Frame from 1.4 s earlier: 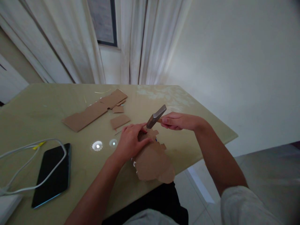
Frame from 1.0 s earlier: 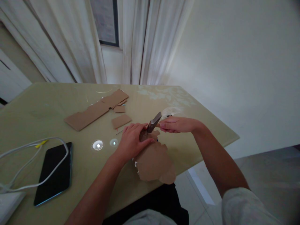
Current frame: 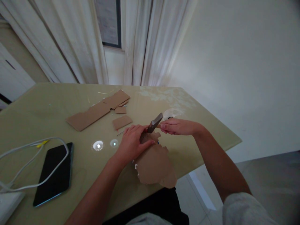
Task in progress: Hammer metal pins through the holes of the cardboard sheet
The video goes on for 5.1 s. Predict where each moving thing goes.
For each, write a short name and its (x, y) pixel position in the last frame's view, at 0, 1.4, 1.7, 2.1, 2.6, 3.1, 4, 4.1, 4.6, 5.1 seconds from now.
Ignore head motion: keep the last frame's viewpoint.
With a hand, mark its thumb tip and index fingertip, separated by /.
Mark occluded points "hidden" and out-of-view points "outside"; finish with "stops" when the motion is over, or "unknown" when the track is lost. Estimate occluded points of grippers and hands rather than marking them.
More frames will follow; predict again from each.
hammer with wooden handle: (161, 126) (179, 113) (193, 115) (191, 116) (189, 115) (174, 112) (162, 120) (160, 121) stops
left hand: (153, 141)/(150, 128) (121, 129)/(120, 130) (122, 131)/(122, 132) (118, 131)/(118, 133) (119, 131)/(119, 132) (119, 131)/(119, 133) (119, 132)/(118, 133) (118, 131)/(118, 133) (119, 131)/(119, 132) (125, 117)/(124, 117)
right hand: (157, 128)/(164, 134) (177, 115)/(171, 117) (200, 113)/(186, 117) (197, 111)/(187, 116) (192, 112)/(183, 117) (168, 110)/(171, 119) (156, 118)/(161, 124) (155, 119)/(160, 124) (154, 119)/(160, 125) (154, 119)/(156, 125)

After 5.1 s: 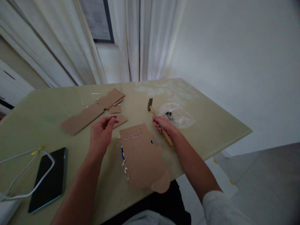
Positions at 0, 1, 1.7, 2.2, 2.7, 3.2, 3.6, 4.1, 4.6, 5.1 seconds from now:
hammer with wooden handle: (157, 118) (154, 121) (154, 117) (167, 111) (170, 109) (170, 110) (169, 109) (169, 109) (170, 110) (190, 106)
small metal pin: (116, 117) (143, 130) (142, 131) (143, 131) stops
left hand: (116, 117)/(117, 116) (145, 128)/(143, 129) (143, 128)/(141, 130) (143, 128)/(144, 130) (142, 129)/(145, 130) (142, 129)/(144, 130) (142, 129)/(143, 131) (142, 130)/(143, 131) (143, 131)/(142, 132) (145, 132)/(145, 133)
right hand: (151, 115)/(154, 121) (149, 118)/(152, 124) (148, 117)/(153, 122) (167, 104)/(162, 112) (172, 102)/(169, 113) (171, 102)/(169, 113) (170, 103)/(170, 114) (170, 103)/(169, 114) (173, 101)/(171, 115) (191, 91)/(184, 96)

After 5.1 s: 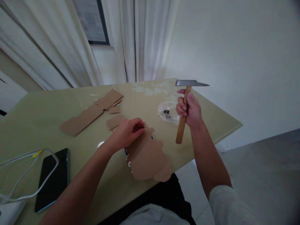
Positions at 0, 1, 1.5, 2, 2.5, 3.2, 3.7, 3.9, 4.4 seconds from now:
hammer with wooden handle: (186, 104) (159, 119) (159, 118) (160, 116) (158, 120) (162, 113) (161, 114) (159, 123) (158, 122)
left hand: (145, 130)/(145, 131) (145, 129)/(144, 131) (145, 130)/(144, 130) (145, 130)/(144, 130) (145, 130)/(143, 131) (145, 130)/(144, 131) (144, 132)/(144, 132) (144, 133)/(143, 132) (146, 139)/(142, 129)
right hand: (186, 90)/(180, 95) (151, 123)/(150, 125) (149, 122)/(149, 124) (150, 121)/(148, 124) (150, 123)/(150, 127) (152, 118)/(149, 121) (152, 119)/(152, 123) (150, 127)/(150, 129) unknown

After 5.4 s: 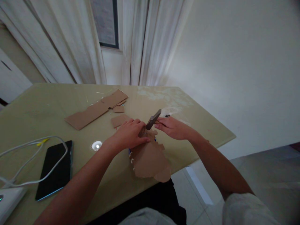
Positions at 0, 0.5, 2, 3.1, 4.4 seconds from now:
hammer with wooden handle: (161, 123) (165, 117) (159, 114) (158, 128) (163, 126)
perforated cardboard sheet: (149, 154) (149, 153) (148, 154) (147, 153) (148, 147)
left hand: (148, 139)/(144, 132) (147, 139)/(142, 126) (140, 127)/(134, 133) (138, 126)/(133, 132) (141, 124)/(134, 130)
right hand: (153, 126)/(150, 128) (159, 117)/(159, 121) (155, 112)/(152, 112) (149, 129)/(152, 129) (152, 119)/(153, 120)

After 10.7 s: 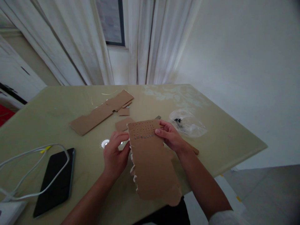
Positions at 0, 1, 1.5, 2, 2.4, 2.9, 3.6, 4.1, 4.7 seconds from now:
perforated cardboard sheet: (151, 159) (160, 157) (157, 157) (158, 160) (155, 160) (156, 152) (158, 159) (158, 164) (155, 162)
small metal pin: hidden hidden hidden (141, 142) (132, 149) (112, 135) stops
left hand: (131, 139)/(132, 139) (136, 141)/(137, 140) (129, 138)/(132, 132) (136, 147)/(140, 147) (129, 150)/(131, 151) (112, 136)/(112, 135) (137, 144)/(140, 143) (135, 144)/(137, 148) (133, 147)/(134, 153)
right hand: (155, 132)/(150, 127) (154, 133)/(153, 124) (152, 134)/(151, 125) (150, 140)/(150, 129) (149, 139)/(149, 128) (153, 128)/(154, 120) (154, 135)/(152, 125) (151, 138)/(149, 129) (151, 140)/(149, 129)

